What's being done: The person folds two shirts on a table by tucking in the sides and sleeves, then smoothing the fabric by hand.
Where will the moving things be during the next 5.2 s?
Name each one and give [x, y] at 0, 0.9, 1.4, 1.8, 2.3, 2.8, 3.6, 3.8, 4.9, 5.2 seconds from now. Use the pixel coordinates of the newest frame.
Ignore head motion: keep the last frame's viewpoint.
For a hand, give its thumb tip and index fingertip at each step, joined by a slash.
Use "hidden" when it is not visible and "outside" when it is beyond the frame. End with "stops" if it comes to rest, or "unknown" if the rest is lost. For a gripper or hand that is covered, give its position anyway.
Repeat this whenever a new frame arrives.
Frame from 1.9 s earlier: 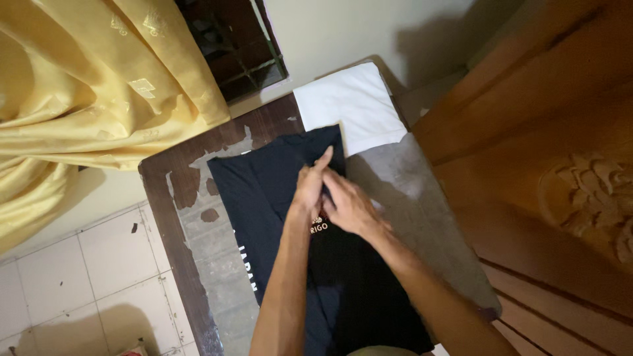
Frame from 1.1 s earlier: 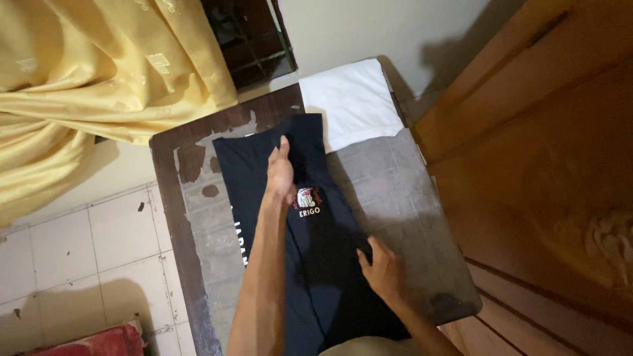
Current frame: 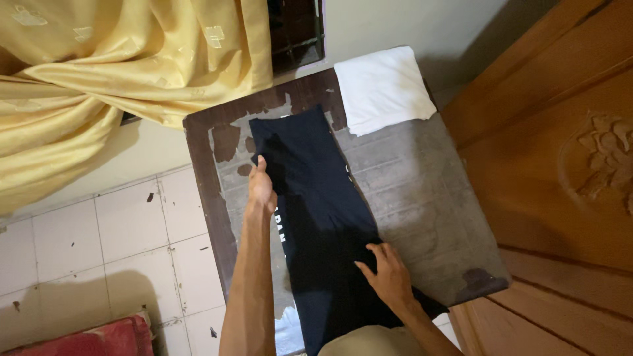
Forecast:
black printed T-shirt: [321, 232] [299, 222] [302, 214] [308, 210] [305, 207] [305, 204] [300, 216] [300, 216] [312, 251] [324, 269]
left hand: [261, 156]/[268, 156] [259, 112]/[271, 106] [249, 140]/[255, 133] [248, 154]/[250, 146] [248, 152]/[247, 152] [244, 144]/[238, 143] [304, 217]/[291, 201] [310, 243]/[297, 223] [333, 285]/[335, 283] [349, 303]/[345, 297]
right hand: [360, 263]/[370, 247] [322, 258]/[324, 243] [324, 223]/[332, 215] [296, 157]/[313, 129] [299, 129]/[304, 109] [314, 107]/[314, 103] [303, 159]/[313, 130] [303, 199]/[311, 170] [383, 339]/[389, 332] outside

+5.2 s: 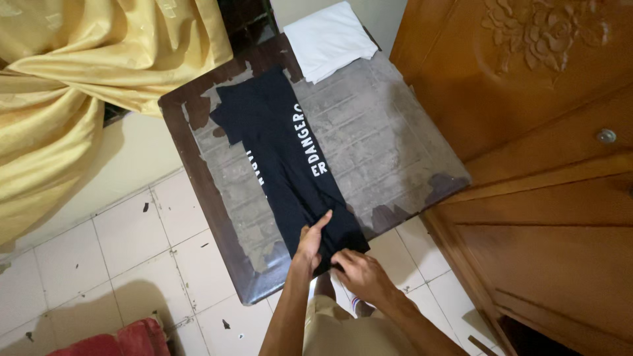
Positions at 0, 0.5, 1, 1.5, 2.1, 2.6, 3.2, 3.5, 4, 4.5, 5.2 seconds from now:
black printed T-shirt: [289, 168] [289, 182] [284, 184] [284, 186] [282, 183] [282, 181] [283, 180] [286, 176] [281, 175] [285, 171] [299, 161]
left hand: [327, 213]/[326, 217] [321, 244]/[331, 243] [333, 268]/[328, 259] [340, 269]/[338, 257] [330, 274]/[323, 271] [325, 275]/[320, 277] [316, 275]/[313, 278] [314, 278]/[316, 282] [318, 283]/[314, 289] [304, 263]/[312, 257] [269, 218]/[274, 213]
right hand: [333, 273]/[337, 263] [367, 238]/[372, 236] [356, 254]/[361, 253] [360, 272]/[361, 262] [361, 272]/[369, 262] [363, 266]/[366, 260] [359, 247]/[361, 242] [355, 253]/[359, 252] [369, 235]/[379, 238] [342, 241]/[341, 230] [341, 180]/[342, 178]

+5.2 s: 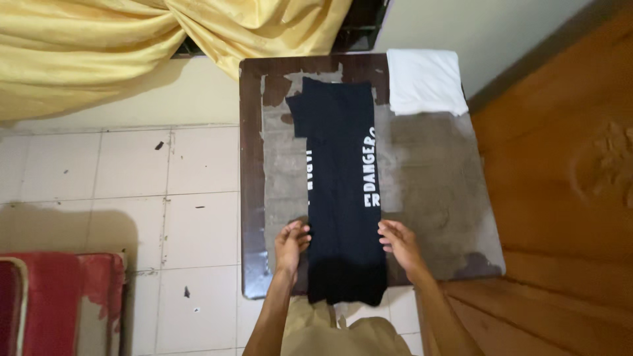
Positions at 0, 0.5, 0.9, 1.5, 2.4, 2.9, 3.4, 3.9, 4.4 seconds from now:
black printed T-shirt: [343, 188] [343, 188] [350, 176] [347, 173] [351, 179] [351, 178] [353, 179] [352, 178] [348, 171]
left hand: [296, 225]/[301, 222] [305, 149]/[298, 148] [310, 128]/[300, 133] [303, 131]/[299, 137] [308, 138]/[300, 140] [311, 138]/[302, 141] [314, 142]/[314, 132] [322, 143]/[322, 134] [318, 161]/[313, 159]
right hand: [383, 227]/[381, 223] [347, 132]/[347, 134] [322, 98]/[323, 95] [310, 99]/[310, 93] [301, 97]/[305, 101] [294, 90]/[302, 102] [313, 104]/[313, 96] [311, 97]/[307, 89] [360, 118]/[366, 113]

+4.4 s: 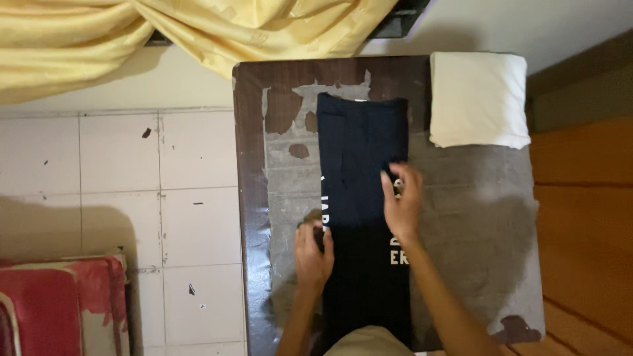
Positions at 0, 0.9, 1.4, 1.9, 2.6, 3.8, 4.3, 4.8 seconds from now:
black printed T-shirt: [365, 222] [365, 222] [354, 237] [356, 268] [363, 327] [355, 226] [355, 234] [355, 234]
left hand: [327, 229]/[320, 225] [319, 292]/[315, 288] outside/[315, 342] outside outside [336, 243]/[327, 232] [317, 261]/[286, 243] [319, 326]/[325, 295]
right hand: [384, 176]/[391, 168] [386, 325]/[403, 325] [384, 345]/[406, 326] outside outside [391, 247]/[390, 240] [401, 254]/[417, 235] [374, 334]/[370, 314]

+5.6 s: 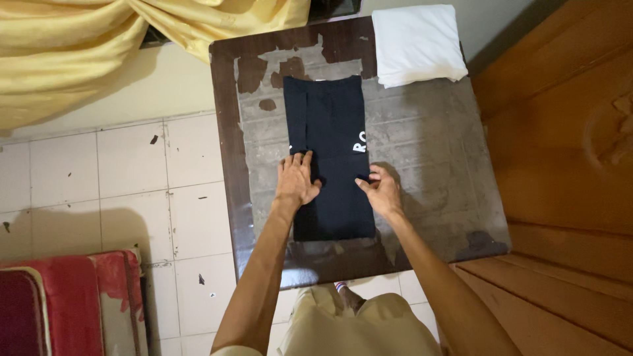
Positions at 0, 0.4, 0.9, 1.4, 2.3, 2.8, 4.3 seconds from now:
black printed T-shirt: [329, 160] [332, 157] [330, 154] [331, 156] [331, 174] [341, 227] [341, 195]
left hand: [318, 183]/[307, 151] [322, 174]/[316, 157] [317, 164]/[315, 152] [323, 238]/[324, 208] [315, 253]/[314, 232] [296, 284]/[308, 265] [317, 187]/[310, 183]
right hand: [359, 182]/[374, 167] [360, 171]/[364, 162] [364, 165]/[367, 162] [348, 240]/[346, 215] [351, 253]/[346, 238] [374, 286]/[367, 274] [368, 191]/[378, 193]

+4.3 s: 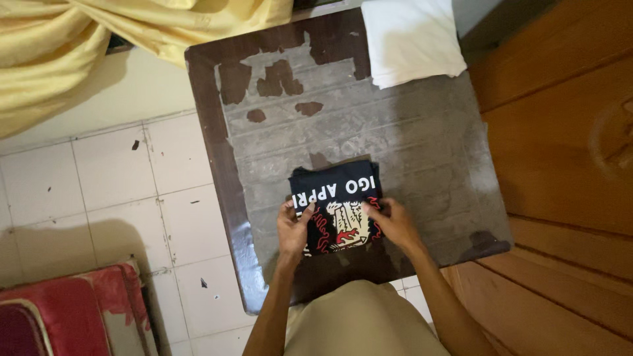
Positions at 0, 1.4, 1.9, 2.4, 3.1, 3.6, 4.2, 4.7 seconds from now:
black printed T-shirt: [337, 213] [337, 208] [340, 208] [346, 199] [349, 237] [397, 204] [458, 112] [457, 66]
left hand: [311, 207]/[303, 201] [298, 177]/[284, 171] [342, 219]/[325, 190] [332, 195]/[334, 184] [313, 213]/[335, 221] [336, 176]/[357, 193] [383, 150]/[410, 158] [440, 47]/[424, 38]
right hand: [366, 207]/[376, 204] [364, 231]/[379, 231] [364, 212]/[385, 212] [358, 214]/[363, 192] [350, 204]/[352, 142] [409, 176]/[407, 179] [502, 99]/[487, 88] [502, 71]/[490, 70]

